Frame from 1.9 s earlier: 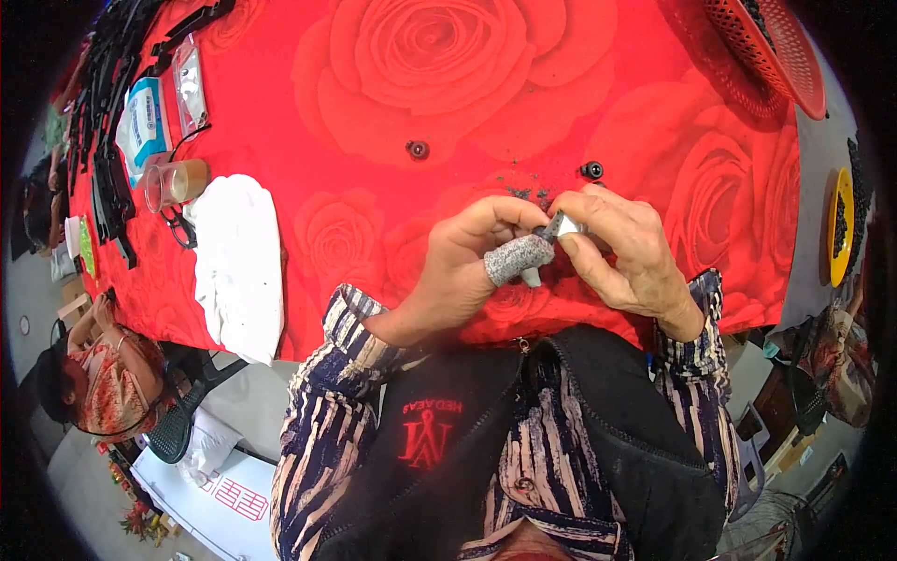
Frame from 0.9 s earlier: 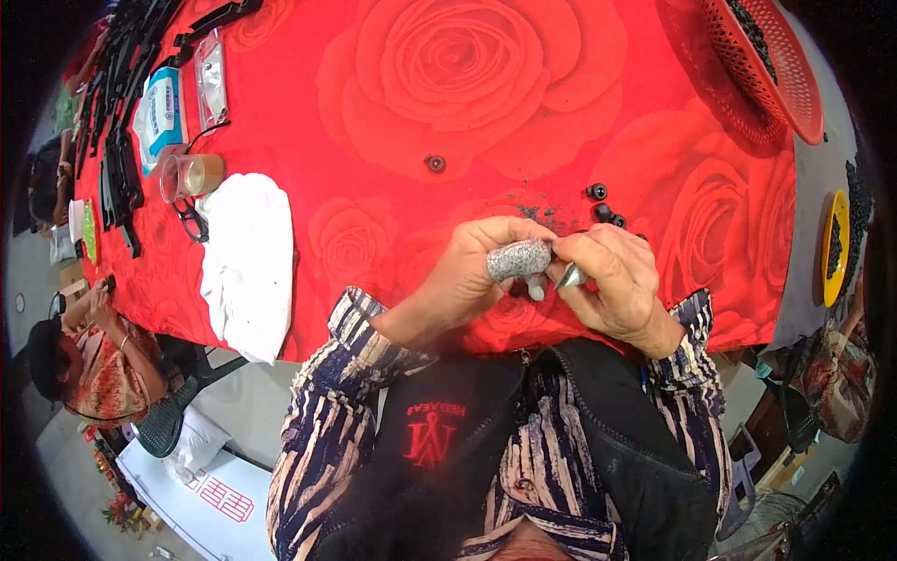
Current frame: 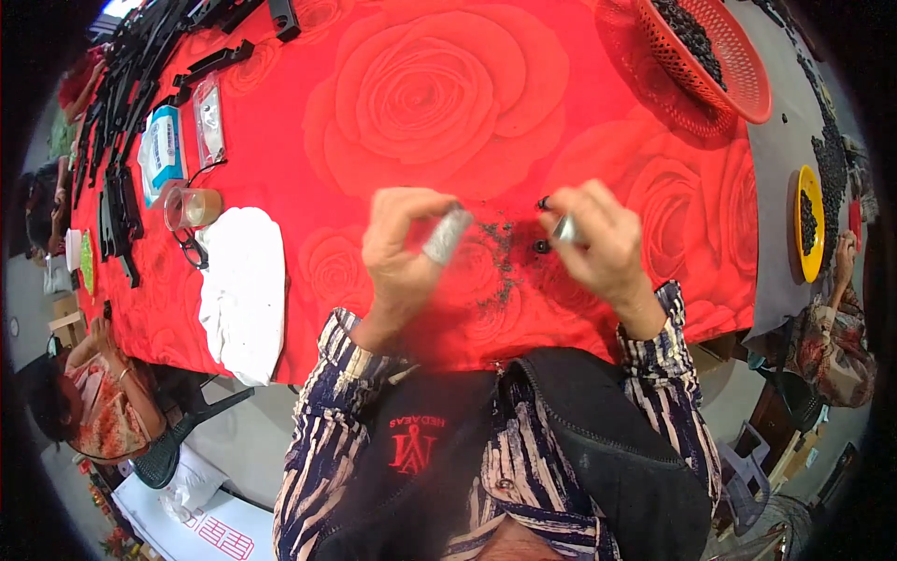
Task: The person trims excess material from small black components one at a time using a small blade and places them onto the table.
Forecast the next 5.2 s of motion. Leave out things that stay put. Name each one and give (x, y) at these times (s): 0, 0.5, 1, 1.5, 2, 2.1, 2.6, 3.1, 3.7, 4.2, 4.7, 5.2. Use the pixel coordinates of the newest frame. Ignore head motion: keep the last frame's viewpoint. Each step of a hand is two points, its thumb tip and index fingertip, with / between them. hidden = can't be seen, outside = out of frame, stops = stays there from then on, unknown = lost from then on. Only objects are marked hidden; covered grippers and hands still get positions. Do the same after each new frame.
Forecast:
small silver blade: (565, 229) (554, 215) (533, 296) (539, 308) (544, 246) (537, 246) (532, 247) (531, 250) (529, 250) (526, 250) (548, 257) (537, 284)
small black round component: (455, 208) (438, 208) (422, 208) stops
small black round component: (544, 203) (537, 207) (525, 222) (512, 240) (497, 259) (497, 260) (498, 257) (500, 254) (497, 251) (498, 253) (500, 252) (507, 256)
left hand: (458, 215)/(447, 204) (428, 206)/(420, 181) (501, 284)/(508, 284) (503, 280)/(513, 273) (502, 285)/(505, 254) (503, 286)/(507, 255) (505, 285)/(510, 251) (506, 280)/(511, 250) (511, 279)/(513, 250) (509, 275)/(508, 253) (502, 265)/(508, 246) (501, 266)/(515, 256)
right hand: (541, 226)/(555, 204) (535, 213)/(551, 194) (514, 294)/(499, 257) (515, 290)/(508, 266) (544, 263)/(532, 230) (538, 262)/(527, 232) (533, 262)/(524, 235) (533, 265)/(525, 238) (533, 263)/(523, 238) (533, 264)/(521, 237) (534, 268)/(523, 230) (524, 282)/(519, 252)

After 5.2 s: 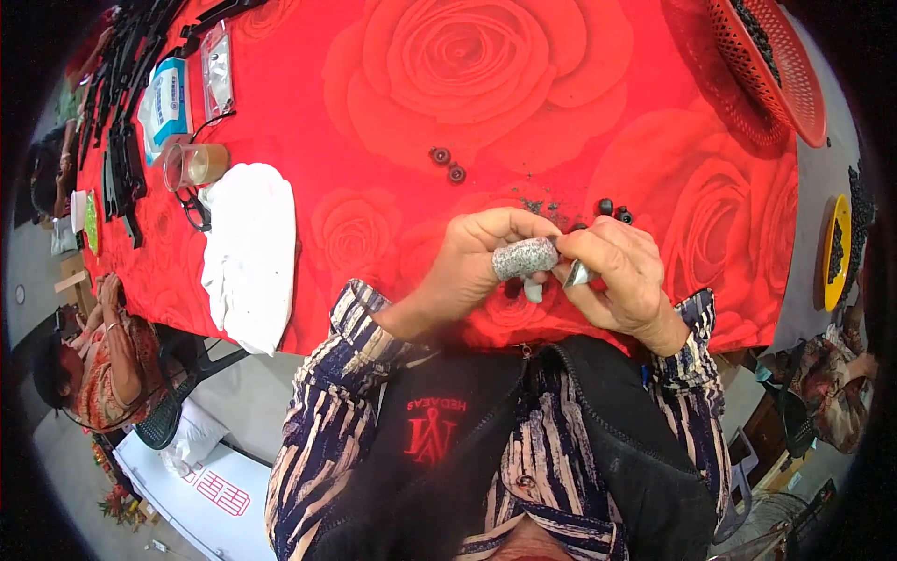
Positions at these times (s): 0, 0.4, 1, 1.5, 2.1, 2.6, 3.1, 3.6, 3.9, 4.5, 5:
small silver blade: (577, 273) (578, 233) (570, 235) (575, 230) (577, 232) (575, 225) (572, 230) (581, 280) (588, 274) (595, 285) (592, 293)
small black round component: (555, 244) (548, 237) (550, 236) (552, 238) (554, 235) (552, 231) (551, 233) (561, 256) (567, 270) (565, 277) (561, 279)
left hand: (539, 248)/(554, 238) (543, 250)/(552, 227) (545, 249)/(553, 229) (545, 249)/(554, 227) (545, 249)/(555, 223) (542, 242)/(552, 222) (540, 242)/(553, 224) (539, 261)/(553, 262) (550, 264)/(561, 272) (547, 267)/(548, 289) (548, 276)/(555, 282)
right hand: (562, 268)/(564, 238) (580, 241)/(572, 216) (573, 245)/(568, 220) (575, 240)/(572, 216) (573, 241)/(570, 217) (573, 235)/(569, 212) (571, 238)/(566, 217) (560, 285)/(560, 249) (562, 283)/(566, 251) (545, 294)/(558, 263) (550, 292)/(553, 260)

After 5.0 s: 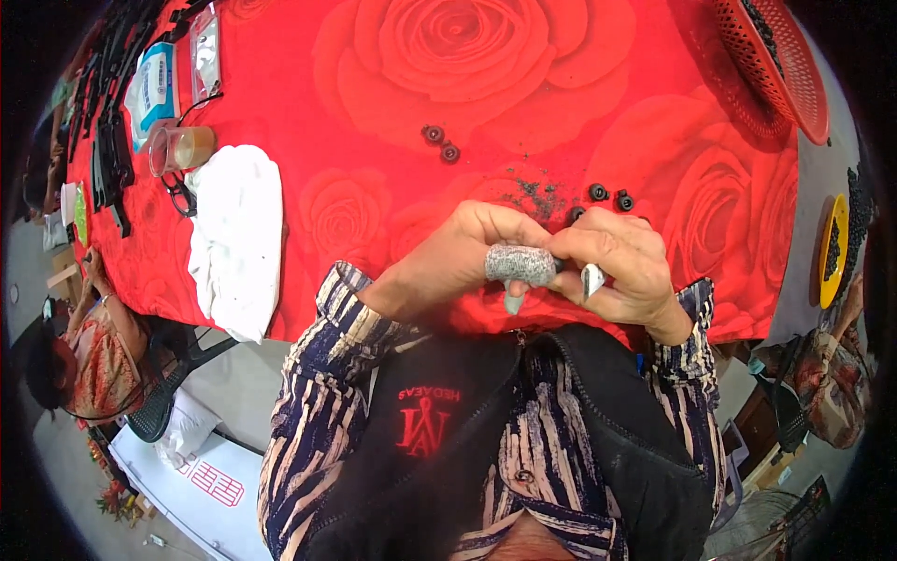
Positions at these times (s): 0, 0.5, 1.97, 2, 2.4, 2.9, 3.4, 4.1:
small silver blade: (591, 279) (598, 304) (573, 227) (572, 227) (576, 219) (575, 218) (571, 223) (571, 266)
small black round component: (559, 264) hidden (550, 223) (550, 224) (548, 226) (548, 224) (547, 228) hidden
left hand: (545, 260)/(552, 267) (543, 265)/(554, 272) (547, 255)/(553, 221) (547, 254)/(553, 220) (548, 252)/(557, 218) (548, 253)/(555, 216) (552, 258)/(553, 224) (544, 246)/(553, 237)
right hand: (547, 277)/(552, 243) (554, 280)/(556, 251) (573, 237)/(569, 208) (573, 238)/(568, 210) (575, 229)/(572, 203) (575, 230)/(570, 201) (573, 235)/(567, 205) (564, 256)/(555, 221)

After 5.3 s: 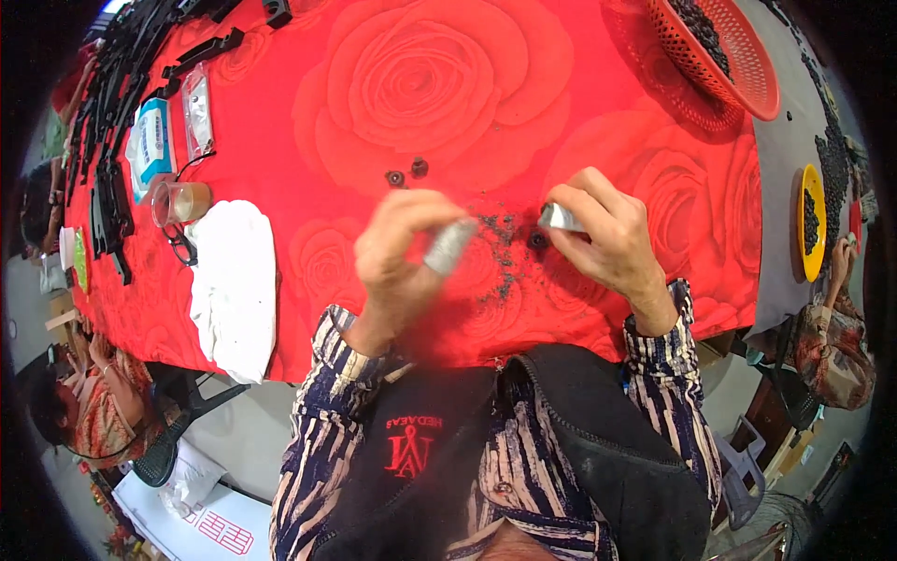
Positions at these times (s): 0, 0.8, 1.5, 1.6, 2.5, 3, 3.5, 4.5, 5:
small silver blade: (559, 217) (542, 292) (554, 310) (554, 318) (539, 246) (536, 250) (534, 250) (556, 284) (537, 240)
small black round component: (545, 210) (519, 263) hidden hidden (511, 259) (511, 257) (512, 255) (505, 241) (512, 251)
left hand: (465, 228)/(455, 205) (504, 267)/(521, 257) (514, 281)/(525, 278) (512, 281)/(526, 277) (514, 283)/(515, 247) (512, 281)/(516, 249) (515, 276)/(516, 246) (499, 251)/(507, 234) (510, 268)/(517, 240)
right hand: (552, 222)/(555, 194) (528, 278)/(520, 242) (521, 292)/(517, 264) (524, 292)/(520, 268) (538, 257)/(533, 229) (536, 263)/(528, 231) (536, 263)/(526, 233) (535, 282)/(527, 251) (538, 251)/(534, 223)

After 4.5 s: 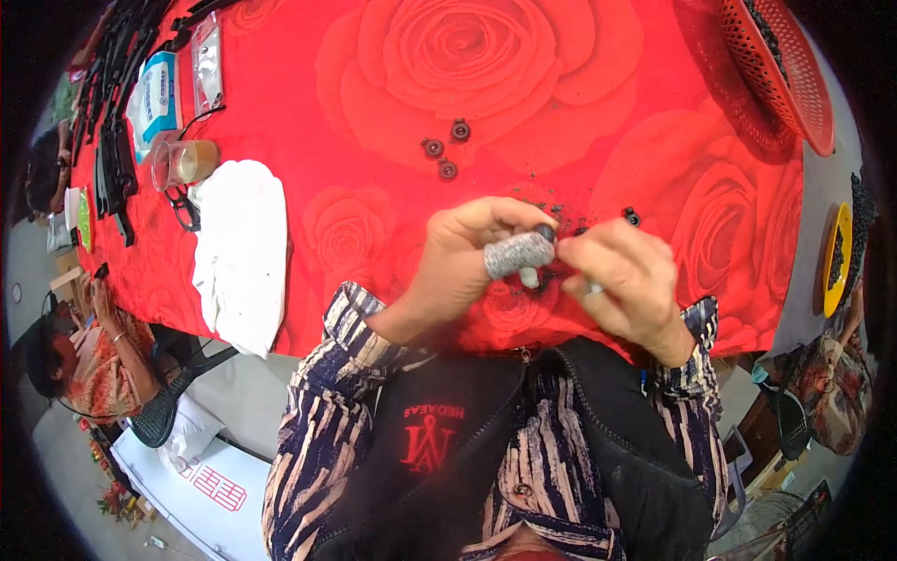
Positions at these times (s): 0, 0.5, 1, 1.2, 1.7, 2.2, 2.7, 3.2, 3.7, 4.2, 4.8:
small silver blade: (593, 288) (578, 235) (574, 233) (574, 233) (571, 238) (578, 281) (597, 296) (575, 242) (577, 287) (578, 301) (595, 322)
small black round component: (544, 233) (550, 245) (550, 241) (550, 241) (548, 233) (545, 229) (542, 225) (501, 192) (460, 162) stops
small black round component: (580, 236) (580, 236) (580, 236) (580, 236) (580, 236) (580, 236) (580, 236) (573, 247) (566, 257) hidden hidden
left hand: (536, 243)/(546, 224) (545, 263)/(555, 233) (544, 255)/(554, 232) (544, 255)/(554, 232) (542, 253)/(552, 226) (549, 258)/(563, 260) (526, 235)/(532, 219) (445, 158)/(433, 133) (543, 243)/(554, 231) (546, 265)/(560, 252) (548, 286)/(561, 274)
right hand: (569, 280)/(568, 249) (576, 248)/(576, 217) (575, 248)/(573, 216) (572, 247)/(572, 217) (570, 249)/(569, 224) (558, 274)/(562, 239) (566, 263)/(582, 256) (576, 251)/(585, 223) (557, 264)/(575, 234) (554, 286)/(560, 246) (553, 297)/(558, 274)

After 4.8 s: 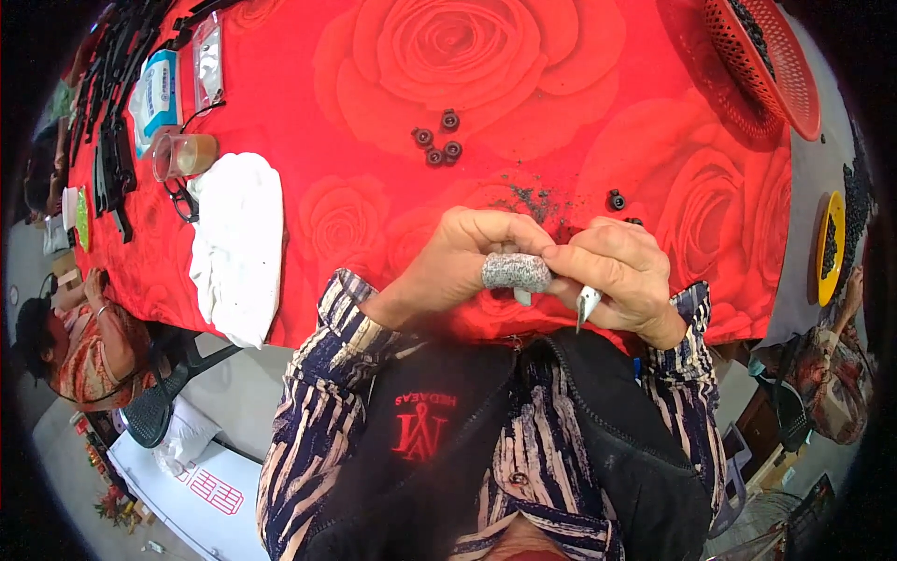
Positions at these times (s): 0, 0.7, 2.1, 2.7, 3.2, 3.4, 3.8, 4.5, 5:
small silver blade: (587, 303) (605, 236) (567, 231) (583, 226) (569, 266) (577, 260) (565, 225) stops
small black round component: hidden (546, 252) (545, 241) (543, 234) (548, 241) (550, 237) stops
left hand: (540, 269)/(552, 258) (540, 272)/(549, 243) (541, 264)/(546, 232) (538, 245)/(543, 225) (536, 243)/(548, 239) (538, 247)/(548, 235) (542, 260)/(548, 229) stops
right hand: (545, 280)/(549, 255) (589, 259)/(584, 206) (569, 246)/(563, 210) (571, 242)/(566, 204) (557, 262)/(551, 225) (565, 260)/(561, 221) (569, 239)/(561, 202) stops

